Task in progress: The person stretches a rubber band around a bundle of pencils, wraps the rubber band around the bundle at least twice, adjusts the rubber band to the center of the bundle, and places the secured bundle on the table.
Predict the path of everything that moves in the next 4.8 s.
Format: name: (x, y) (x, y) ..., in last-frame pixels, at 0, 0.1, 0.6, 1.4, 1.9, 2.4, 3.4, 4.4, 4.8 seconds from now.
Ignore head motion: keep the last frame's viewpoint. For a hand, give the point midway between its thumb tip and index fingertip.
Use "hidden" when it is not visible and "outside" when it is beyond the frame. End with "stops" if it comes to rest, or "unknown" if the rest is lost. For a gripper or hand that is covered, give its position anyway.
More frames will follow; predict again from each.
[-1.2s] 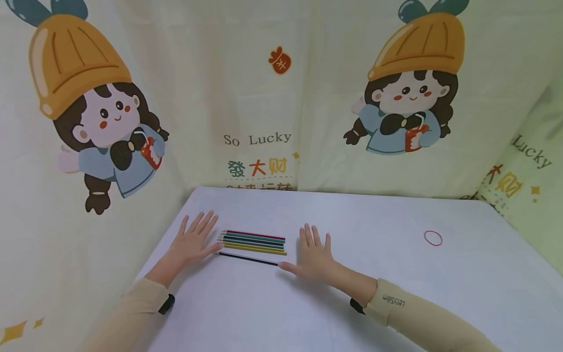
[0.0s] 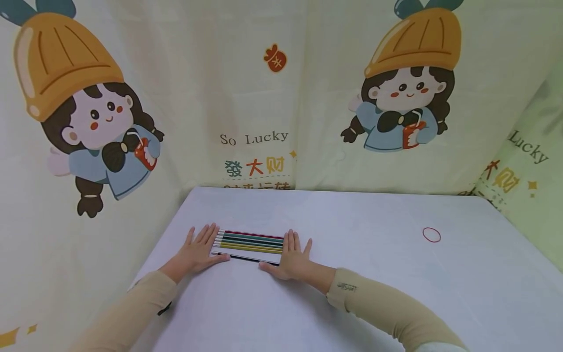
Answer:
left hand: (219, 245) (220, 245) (218, 245) (220, 242) (221, 242) (219, 240) (234, 244) (237, 249) (237, 250)

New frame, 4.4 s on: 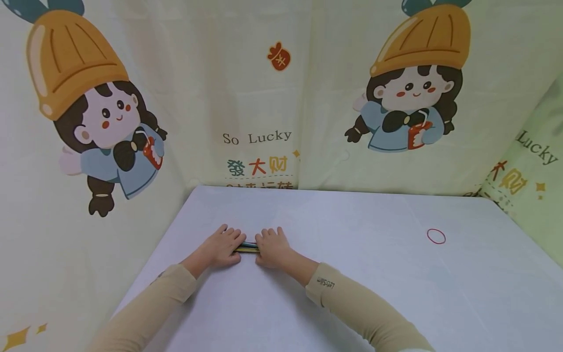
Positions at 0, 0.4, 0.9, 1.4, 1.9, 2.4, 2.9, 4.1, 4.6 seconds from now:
bundle of colored pencils: (251, 247) (251, 248) (251, 249) (252, 247) (258, 238) (269, 232) (274, 236) (271, 231) (268, 230)
left hand: (240, 249) (240, 250) (240, 250) (240, 252) (245, 241) (255, 229) (270, 236) (267, 230) (266, 231)
right hand: (257, 251) (257, 252) (258, 250) (259, 248) (266, 241) (279, 235) (286, 241) (305, 233) (304, 232)

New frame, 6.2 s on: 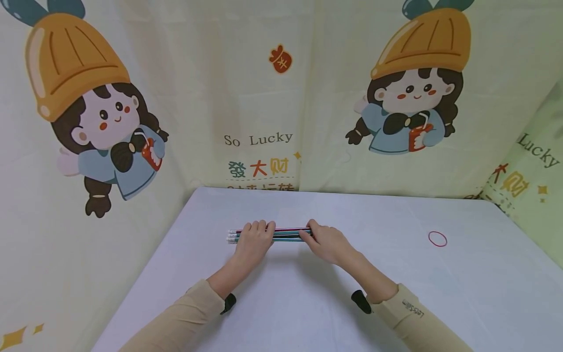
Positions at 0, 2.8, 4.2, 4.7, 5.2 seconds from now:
bundle of colored pencils: (272, 235) (273, 236) (276, 233) (278, 229) (280, 221)
red rubber band: (437, 239) (402, 224) (307, 230) (304, 234) (309, 223)
left hand: (270, 235) (271, 235) (275, 236) (276, 232) (277, 226)
right hand: (305, 238) (401, 228) (308, 254) (298, 256) (311, 235)

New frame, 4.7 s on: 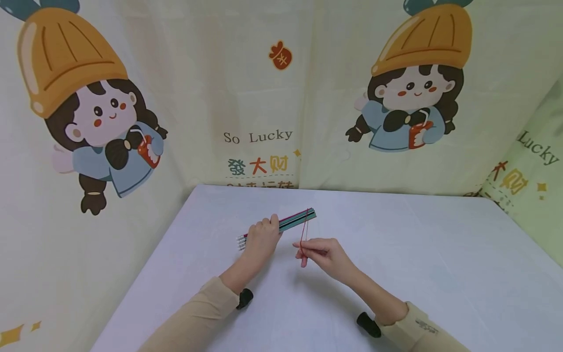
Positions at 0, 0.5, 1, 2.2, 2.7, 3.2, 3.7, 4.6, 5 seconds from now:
bundle of colored pencils: (278, 227) (280, 219) (284, 216) (284, 222) (277, 216) (285, 217) (288, 217) (282, 221) (280, 221)
red rubber band: (304, 232) (311, 220) (318, 216) (318, 223) (311, 217) (317, 213) (321, 208) (318, 215) (322, 219)
left hand: (276, 229) (277, 224) (281, 220) (279, 217) (275, 217) (283, 221) (285, 215) (279, 214) (276, 214)
right hand: (299, 253) (312, 232) (333, 213) (320, 222) (314, 235) (322, 228) (332, 214) (328, 216) (324, 220)

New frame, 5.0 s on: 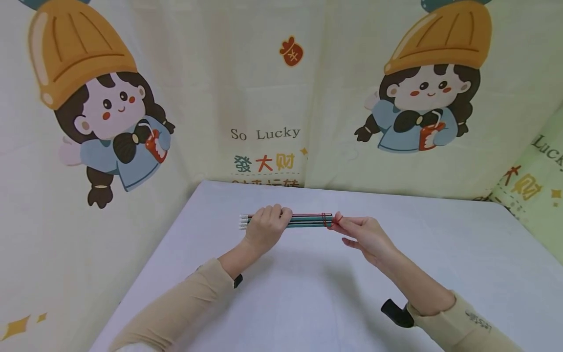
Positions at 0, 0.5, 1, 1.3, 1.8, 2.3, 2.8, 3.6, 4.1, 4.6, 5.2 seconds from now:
bundle of colored pencils: (288, 221) (287, 225) (288, 229) (293, 233) (297, 230) (303, 233) (311, 239) (313, 236) (318, 241) (320, 242) (312, 236)
red rubber band: (331, 220) (328, 224) (328, 229) (329, 237) (334, 231) (339, 232) (342, 238) (347, 235) hidden hidden hidden
left hand: (284, 214) (284, 219) (285, 222) (292, 226) (295, 225) (296, 230) (303, 235) (306, 234) (308, 237) (309, 233) (305, 231)
right hand: (333, 222) (331, 224) (329, 230) (327, 233) (335, 225) (343, 240) (347, 243) (354, 243) (342, 245) (338, 240) (342, 233)

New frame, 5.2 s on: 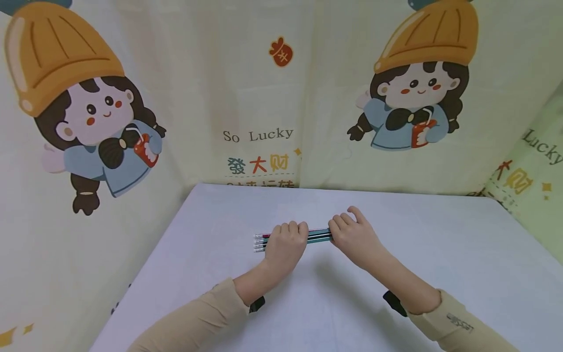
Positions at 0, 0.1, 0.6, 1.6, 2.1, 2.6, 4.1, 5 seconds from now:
bundle of colored pencils: (306, 237) (307, 237) (317, 236) (307, 230) (311, 237) (319, 239) (329, 241) (318, 234)
red rubber band: hidden hidden hidden (334, 229) (334, 236) hidden hidden (321, 233)
left hand: (299, 232) (299, 233) (305, 233) (283, 223) (284, 232) (293, 233) unknown
right hand: (336, 233) (336, 233) (331, 233) (341, 231) (340, 236) (330, 238) (326, 241) (330, 234)

